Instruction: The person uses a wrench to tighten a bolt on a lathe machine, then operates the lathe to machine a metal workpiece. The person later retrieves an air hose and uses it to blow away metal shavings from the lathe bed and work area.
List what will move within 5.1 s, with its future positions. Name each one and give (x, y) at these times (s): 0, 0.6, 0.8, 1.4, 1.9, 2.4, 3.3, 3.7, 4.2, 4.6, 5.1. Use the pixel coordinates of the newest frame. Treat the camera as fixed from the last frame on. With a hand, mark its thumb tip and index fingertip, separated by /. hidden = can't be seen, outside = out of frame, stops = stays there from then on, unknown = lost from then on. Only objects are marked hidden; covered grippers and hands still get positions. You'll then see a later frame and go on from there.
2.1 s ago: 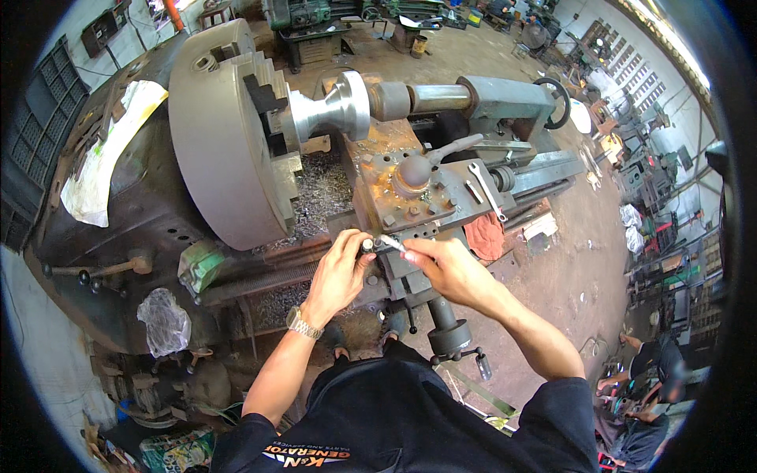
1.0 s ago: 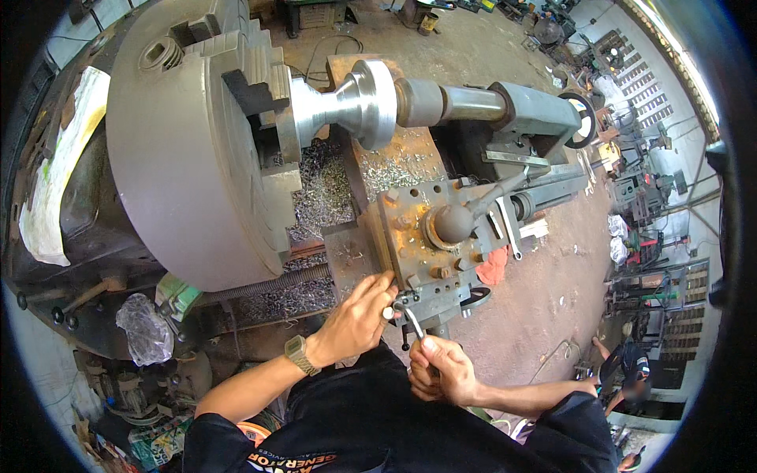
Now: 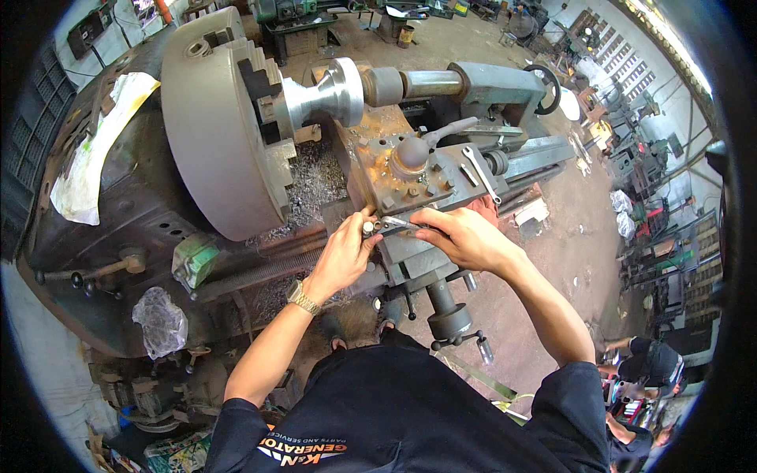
L-shaped hex key wrench: (408, 225) (405, 225) (413, 228) (416, 227) (423, 233) (416, 238) (473, 174) (469, 181) stops
left hand: (379, 236)/(370, 213) (390, 231)/(387, 210) (400, 223)/(396, 217) (400, 216)/(396, 215) (403, 223)/(406, 222) (402, 231)/(407, 220) (113, 196)/(112, 174) (92, 143)/(94, 136) (86, 133)/(90, 132) (73, 157)/(79, 151) (64, 177)/(67, 165)
right hand: (421, 237)/(418, 221) (413, 235)/(413, 225) (416, 234)/(429, 237) (417, 230)/(437, 245) (428, 233)/(444, 253) (423, 246)/(446, 269) (486, 192)/(483, 184) (486, 196)/(481, 187) (503, 146)/(496, 133) (499, 142)/(495, 127) (511, 140)/(506, 127)

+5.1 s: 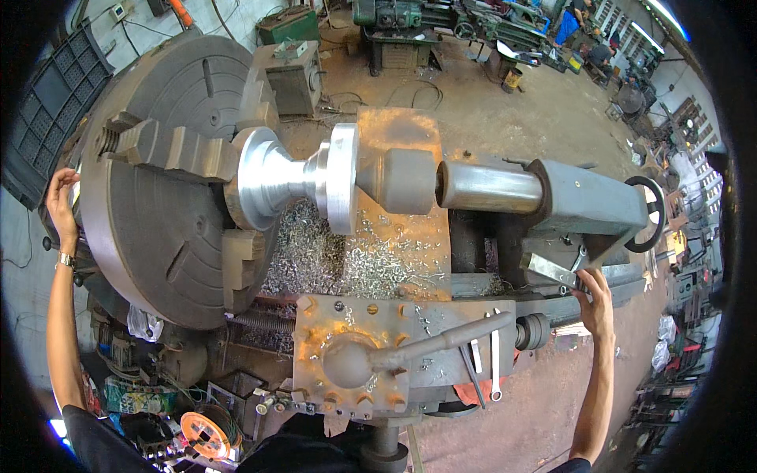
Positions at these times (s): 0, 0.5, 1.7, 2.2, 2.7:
long flat metal bar: (554, 271) (436, 265) (408, 255) (415, 258) (480, 236)
right hand: (574, 293)/(576, 273) (464, 273)/(444, 251) (438, 268)/(418, 243) (444, 271)/(429, 247) (495, 258)/(497, 238)

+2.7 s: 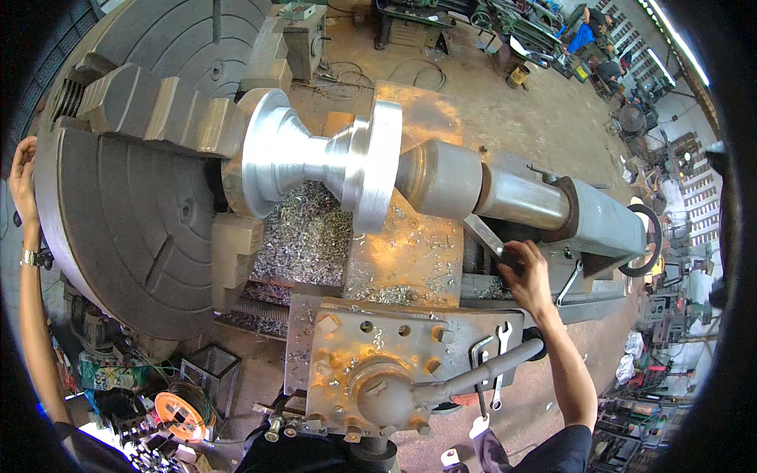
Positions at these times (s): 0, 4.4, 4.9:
left hand: (31, 160)/(35, 138) outside outside

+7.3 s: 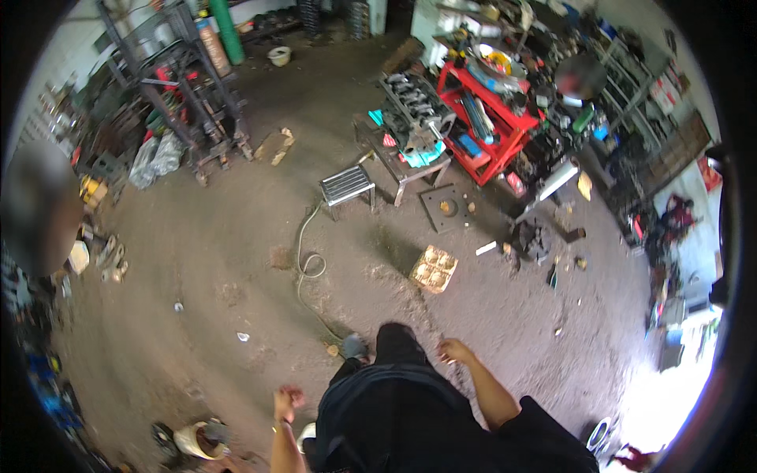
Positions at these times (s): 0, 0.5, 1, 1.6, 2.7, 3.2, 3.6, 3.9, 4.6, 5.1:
air hose with yellow blow gun: (310, 263) (310, 263) (310, 263) (310, 263) (310, 263) (310, 263) (310, 263) (357, 166) (357, 164) (352, 158)
left hand: (290, 388)/(296, 388) (245, 209)/(247, 212) (321, 117)/(321, 123) (316, 56)/(330, 77) (294, 111)/(295, 114) (306, 128)/(308, 131) (335, 160)/(341, 163) (343, 174)/(351, 176) (349, 175)/(344, 174) (345, 164)/(341, 168)
right hand: (437, 349)/(435, 349) (382, 279)/(384, 276) (412, 178)/(410, 184) (320, 52)/(344, 75) (218, 204)/(211, 206) (241, 177)/(243, 181) (259, 162)/(265, 173) (266, 162)/(271, 173) (273, 155)/(279, 164) (274, 157)/(277, 166)

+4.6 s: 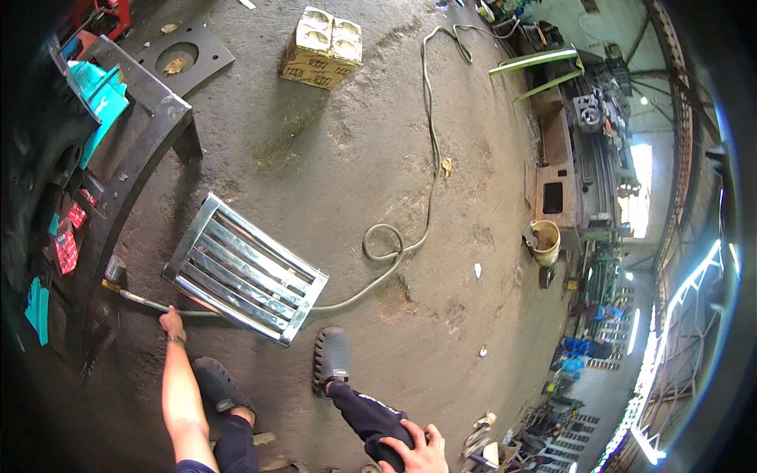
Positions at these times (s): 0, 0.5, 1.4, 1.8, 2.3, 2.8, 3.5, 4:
air hose with yellow blow gun: (142, 300) (142, 319) (547, 470) (677, 347) (693, 316) (686, 255) (655, 187) (640, 156)
left hand: (170, 302)/(171, 312) (166, 322)/(175, 325) outside (621, 405)/(623, 401) (650, 313)/(648, 307) (670, 219)/(669, 214) (643, 163)/(641, 158) (625, 132)/(622, 129)
right hand: (386, 466)/(387, 441) (387, 461)/(392, 438) (542, 438)/(532, 428) (673, 345)/(668, 351) (706, 320)/(702, 298) (670, 273)/(670, 252) (646, 199)/(646, 195) (633, 174)/(632, 172)

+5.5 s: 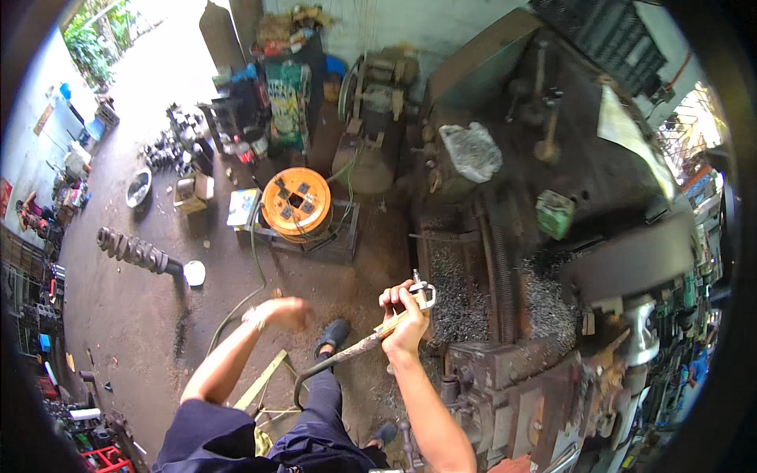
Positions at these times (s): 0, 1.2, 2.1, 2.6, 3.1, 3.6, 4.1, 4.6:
air hose with yellow blow gun: (361, 346) (356, 296) (337, 316) (403, 388) (402, 380) outside outside outside
left hand: (301, 328)/(311, 317) (354, 160)/(351, 152) (378, 245)/(391, 259) (383, 317)/(385, 325) (353, 365)/(345, 359) (398, 458)/(376, 447) (418, 470)/(392, 458) outside
right hand: (404, 287)/(405, 284) (373, 282)/(378, 278) (344, 288)/(344, 289) (452, 386)/(450, 387) (467, 391)/(468, 391) outside outside/(535, 470) (590, 448)/(581, 445)

